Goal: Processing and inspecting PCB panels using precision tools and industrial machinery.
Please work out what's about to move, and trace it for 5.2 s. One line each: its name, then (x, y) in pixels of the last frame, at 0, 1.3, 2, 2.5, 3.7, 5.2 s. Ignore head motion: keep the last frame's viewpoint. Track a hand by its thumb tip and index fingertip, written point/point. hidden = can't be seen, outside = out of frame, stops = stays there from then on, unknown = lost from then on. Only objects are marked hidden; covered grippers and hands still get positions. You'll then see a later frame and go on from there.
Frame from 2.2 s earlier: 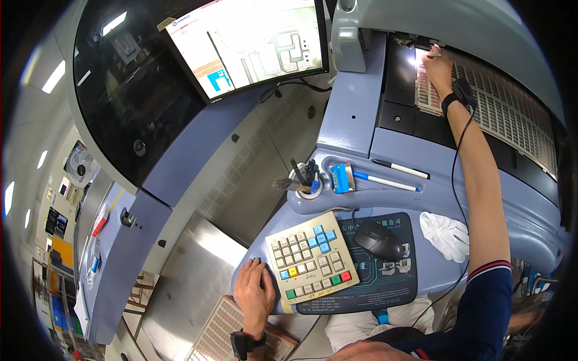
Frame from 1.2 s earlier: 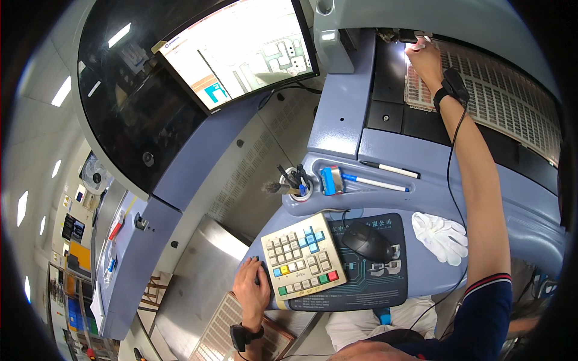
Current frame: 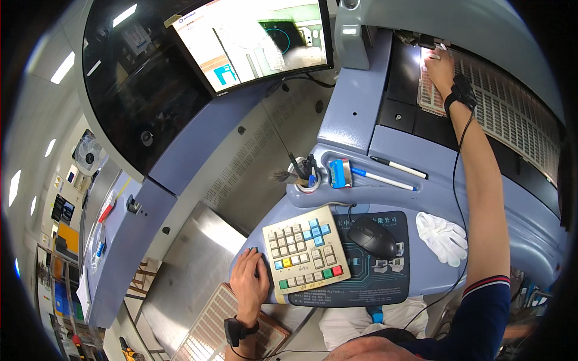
white-handled craft knife: (435, 56) (432, 56) (434, 56) (433, 57) (423, 56) hidden

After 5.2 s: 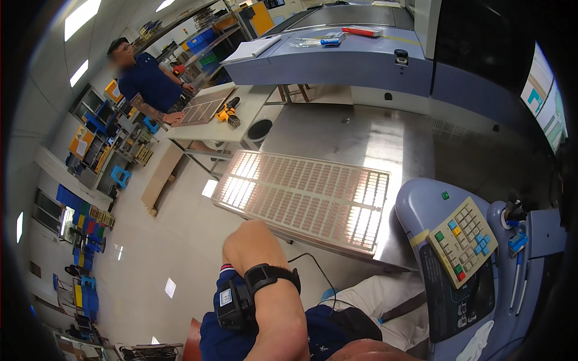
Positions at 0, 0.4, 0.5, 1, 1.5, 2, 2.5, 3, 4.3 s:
left hand: outside outside (376, 225)/(390, 198) (423, 183)/(426, 173) (420, 190)/(423, 187) (419, 190)/(422, 186) stops

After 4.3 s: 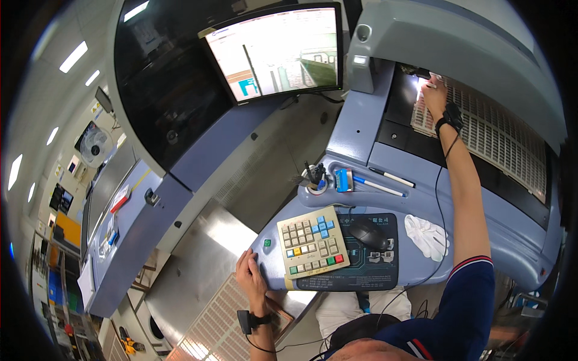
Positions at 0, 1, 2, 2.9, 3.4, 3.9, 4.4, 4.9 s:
white-handled craft knife: (431, 85) (481, 146) (517, 261) (454, 195) (448, 201) (445, 203) (451, 188) (476, 247)
copper PCB panel with central stripe: (483, 133) (490, 133) (482, 195) (475, 203) (464, 193) (465, 196) (467, 200) (471, 190)
left hand: (251, 259)/(255, 254) (289, 290)/(288, 277) (427, 242)/(430, 240) (420, 280)/(417, 266) (421, 256)/(420, 241) (423, 259)/(424, 247) (423, 269)/(419, 256) (425, 244)/(427, 241)
right hand: (427, 84)/(427, 83) (481, 146)/(477, 128) (510, 250)/(509, 233) (437, 197)/(434, 185) (433, 200)/(433, 189) (435, 200)/(432, 192) (433, 190)/(432, 183) (465, 250)/(459, 227)

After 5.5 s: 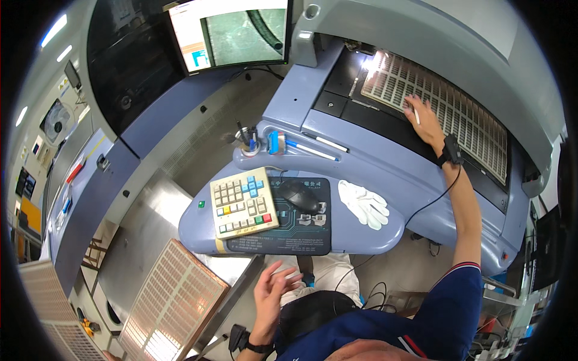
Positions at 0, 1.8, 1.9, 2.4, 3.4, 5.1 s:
white-handled craft knife: (416, 115) (318, 183) (318, 183) (318, 183) hidden hidden
copper PCB panel with central stripe: (443, 110) (358, 101) stops
copper PCB panel with divided sections: (52, 314) hidden hidden (47, 306) (235, 216) (249, 140)
left hand: (281, 277)/(279, 262) (103, 360)/(95, 351) (102, 356)/(94, 349) (87, 345)/(76, 337) (185, 360)/(181, 347) (146, 273)/(163, 241)
right hand: (403, 116)/(405, 100) (341, 207)/(337, 188) (342, 207)/(339, 188) (350, 199)/(346, 186) (351, 225)/(328, 225) (445, 160)/(430, 152)

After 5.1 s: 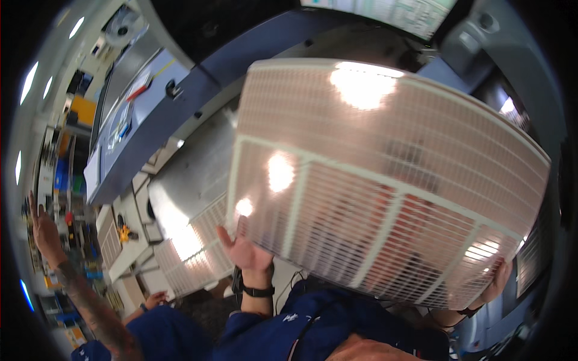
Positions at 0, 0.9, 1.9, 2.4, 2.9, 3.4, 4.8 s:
copper PCB panel with divided sections: (384, 180) (283, 193) (121, 266) (108, 291) (96, 297) (76, 276) (67, 242)
left hand: (211, 233)/(238, 208) (184, 318)/(193, 307) (141, 348)/(141, 343) (122, 340)/(111, 325) (104, 337)/(97, 319) (80, 315)/(78, 305) (58, 261)/(59, 256)

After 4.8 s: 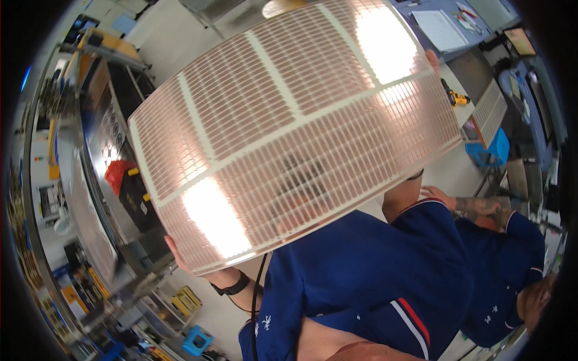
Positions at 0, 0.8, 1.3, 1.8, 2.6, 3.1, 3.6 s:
copper PCB panel with divided sections: (294, 128) (255, 46) (248, 28) (244, 8) outside outside outside
left hand: (177, 248)/(169, 229) (128, 83)/(128, 80) (136, 46)/(136, 46) (145, 28)/(144, 30) (134, 18)/(133, 16) outside outside

